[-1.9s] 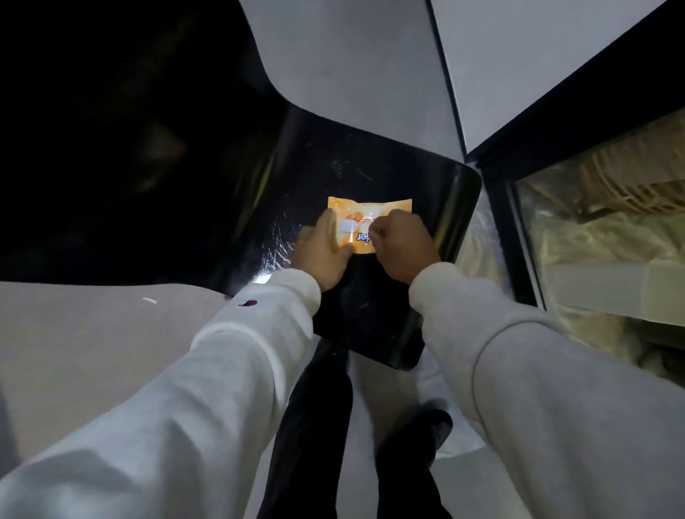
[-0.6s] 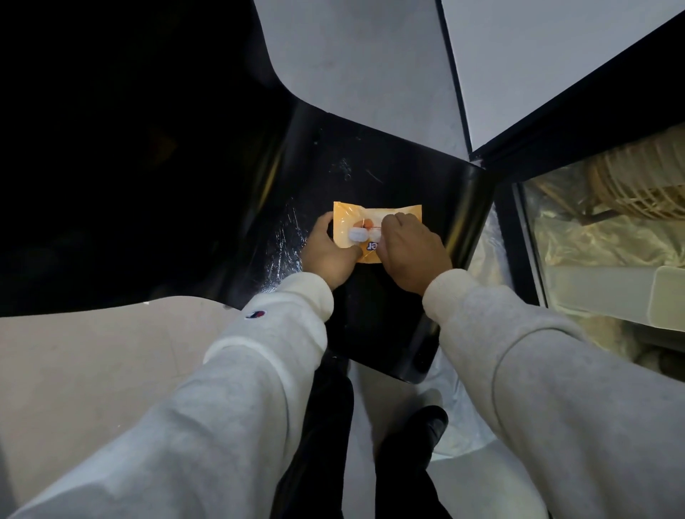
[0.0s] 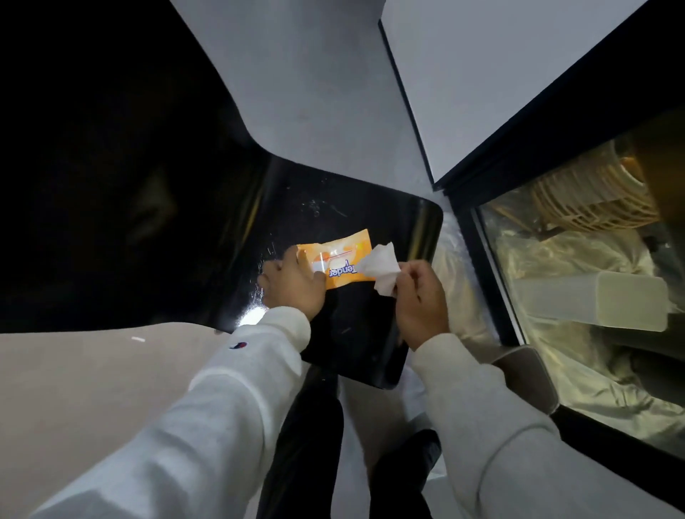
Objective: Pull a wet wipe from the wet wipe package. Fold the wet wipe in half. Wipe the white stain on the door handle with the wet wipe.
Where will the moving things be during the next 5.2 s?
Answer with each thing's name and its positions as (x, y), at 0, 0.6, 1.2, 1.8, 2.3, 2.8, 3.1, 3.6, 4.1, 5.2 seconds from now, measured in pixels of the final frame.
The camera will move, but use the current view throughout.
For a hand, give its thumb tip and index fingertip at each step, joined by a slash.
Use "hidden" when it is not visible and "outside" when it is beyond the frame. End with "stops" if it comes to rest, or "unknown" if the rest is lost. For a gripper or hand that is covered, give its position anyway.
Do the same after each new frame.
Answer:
white wet wipe: (381, 268) (684, 392) hidden hidden hidden hidden hidden hidden hidden hidden
left hand: (319, 274)/(300, 254) (645, 363)/(648, 356) unknown
right hand: (401, 273)/(396, 278) outside unknown

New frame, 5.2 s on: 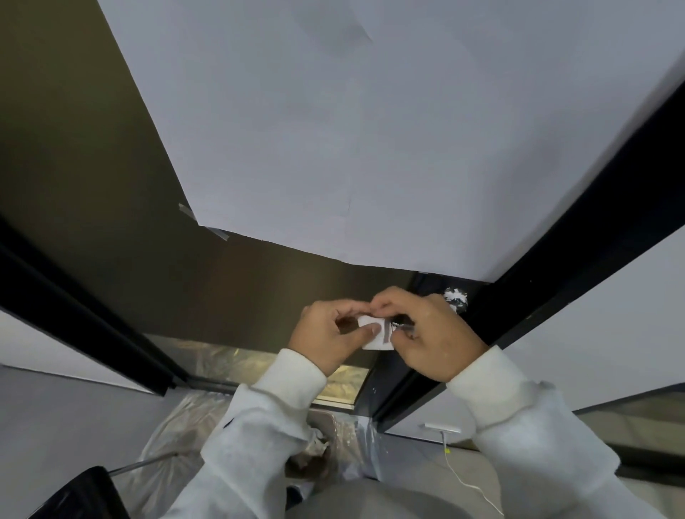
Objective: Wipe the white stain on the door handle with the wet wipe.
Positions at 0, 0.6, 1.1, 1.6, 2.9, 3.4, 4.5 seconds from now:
left hand: (378, 326)/(378, 309) (377, 323)/(381, 314) (378, 329)/(381, 315) (379, 327)/(384, 316) (360, 329)/(371, 322) (364, 330)/(378, 320) (377, 330)/(386, 317)
right hand: (395, 327)/(371, 313) (427, 318)/(420, 316) (440, 311)/(433, 308) (420, 314)/(413, 313) (372, 347)/(373, 334) (377, 341)/(371, 329) (363, 364)/(362, 348)

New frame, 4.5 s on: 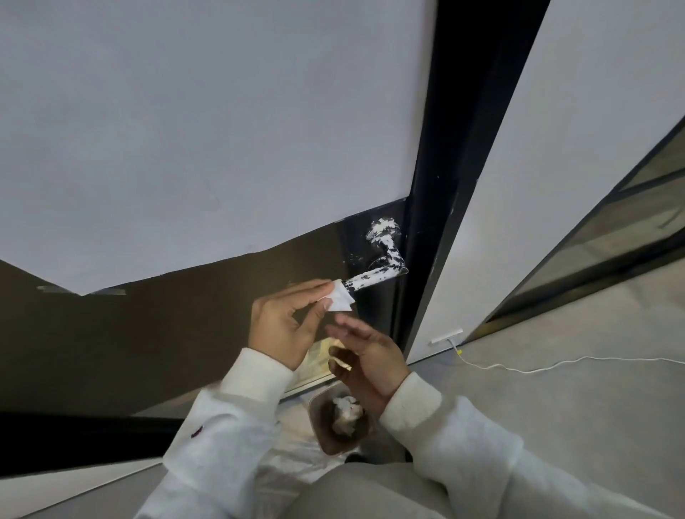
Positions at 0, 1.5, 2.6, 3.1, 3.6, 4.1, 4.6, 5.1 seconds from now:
white wet wipe: (339, 297) (342, 301) (321, 296) (320, 293) (336, 297) (336, 294) (364, 278) (364, 281)
left hand: (327, 300)/(329, 283) (321, 298)/(323, 282) (302, 309)/(306, 282) (309, 282)/(327, 290) (324, 289)/(333, 281) (323, 293)/(330, 283) (330, 287)/(335, 281) (335, 298)/(340, 283)
right hand: (334, 335)/(326, 321) (352, 321)/(337, 308) (331, 297)/(327, 294) (328, 318)/(320, 303) (343, 315)/(336, 302) (347, 310)/(337, 301) (379, 295)/(368, 283) (371, 306)/(361, 292)

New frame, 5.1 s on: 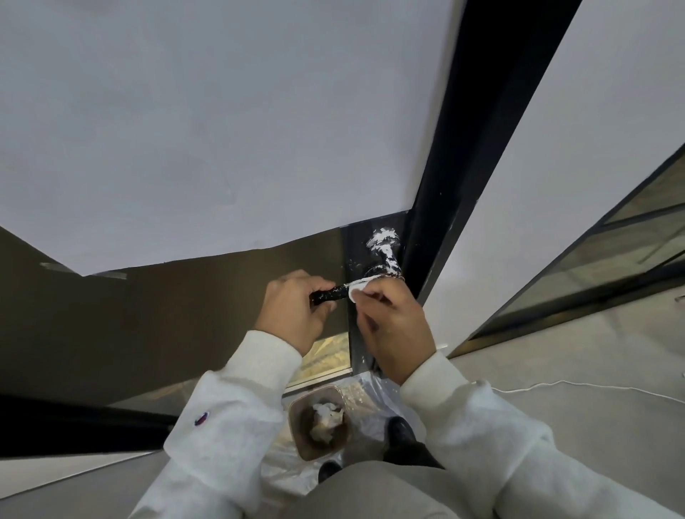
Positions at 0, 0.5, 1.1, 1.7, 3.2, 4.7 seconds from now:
left hand: (332, 300)/(338, 286) (333, 300)/(336, 286) (333, 300)/(339, 288) (335, 303)/(330, 295) (317, 302)/(317, 286) (339, 291)/(353, 271)
right hand: (366, 311)/(358, 297) (364, 300)/(361, 289) (375, 298)/(367, 280) (376, 287)/(357, 290) (362, 300)/(350, 304) (374, 305)/(367, 294)

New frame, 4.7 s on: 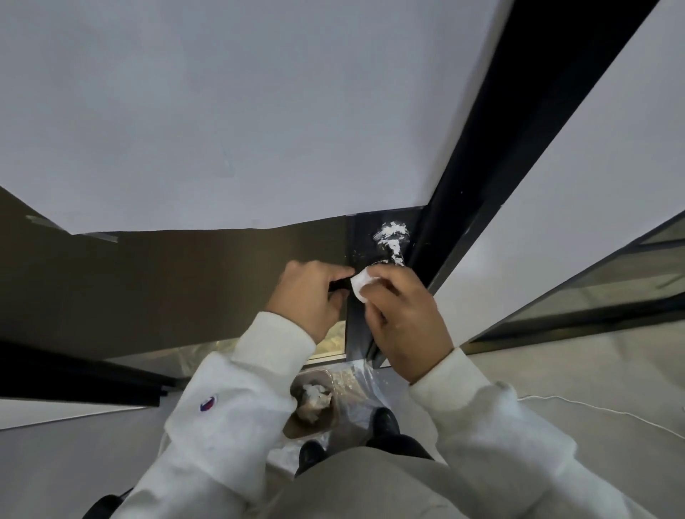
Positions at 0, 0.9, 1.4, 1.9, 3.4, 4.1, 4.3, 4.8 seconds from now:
white wet wipe: (362, 284) (383, 276) (375, 288) (397, 275) hidden (399, 270) (386, 269) (379, 272)
left hand: (339, 283)/(357, 263) (349, 284)/(356, 262) (348, 283)/(354, 263) (350, 283)/(356, 265) (349, 288)/(359, 274) (369, 285)/(365, 275) stops
right hand: (374, 302)/(368, 289) (390, 291)/(385, 275) (382, 298)/(375, 287) (405, 281)/(395, 270) (375, 260)/(363, 265) (418, 286)/(397, 270) (410, 285)/(388, 273) (406, 273)/(392, 290)

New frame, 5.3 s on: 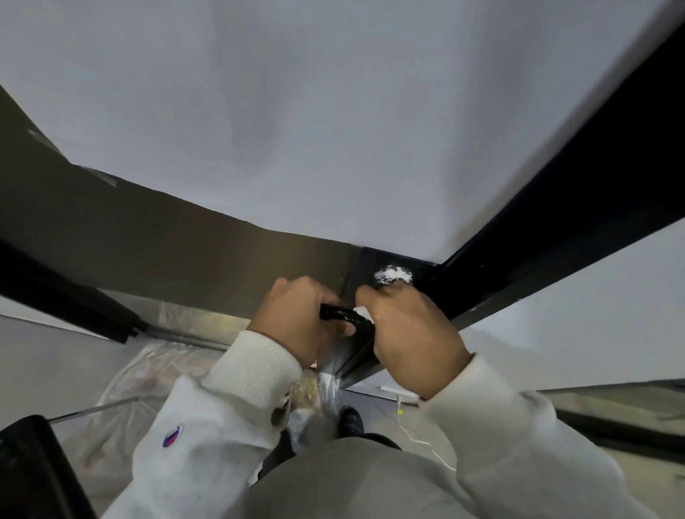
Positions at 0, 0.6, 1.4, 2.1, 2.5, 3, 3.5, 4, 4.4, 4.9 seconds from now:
white wet wipe: (364, 314) (401, 338) (377, 329) (371, 321) (369, 318) (357, 330) (402, 304) (368, 285) (392, 291) (374, 286)
left hand: (353, 320)/(352, 312) (358, 316)/(354, 311) (350, 313)/(345, 319) (343, 317)/(344, 304) (314, 313)/(317, 292) (291, 310)/(311, 290) (312, 293)/(321, 291) (313, 294)/(320, 292) (312, 295)/(325, 295) (308, 296)/(322, 298)
right hand: (382, 314)/(363, 303) (421, 333)/(403, 322) (387, 314)/(366, 305) (388, 329)/(377, 314) (388, 331)/(367, 320) (371, 334)/(367, 334) (415, 310)/(411, 305) (380, 309)/(368, 298) (401, 313)/(392, 307) (388, 320)/(377, 303)

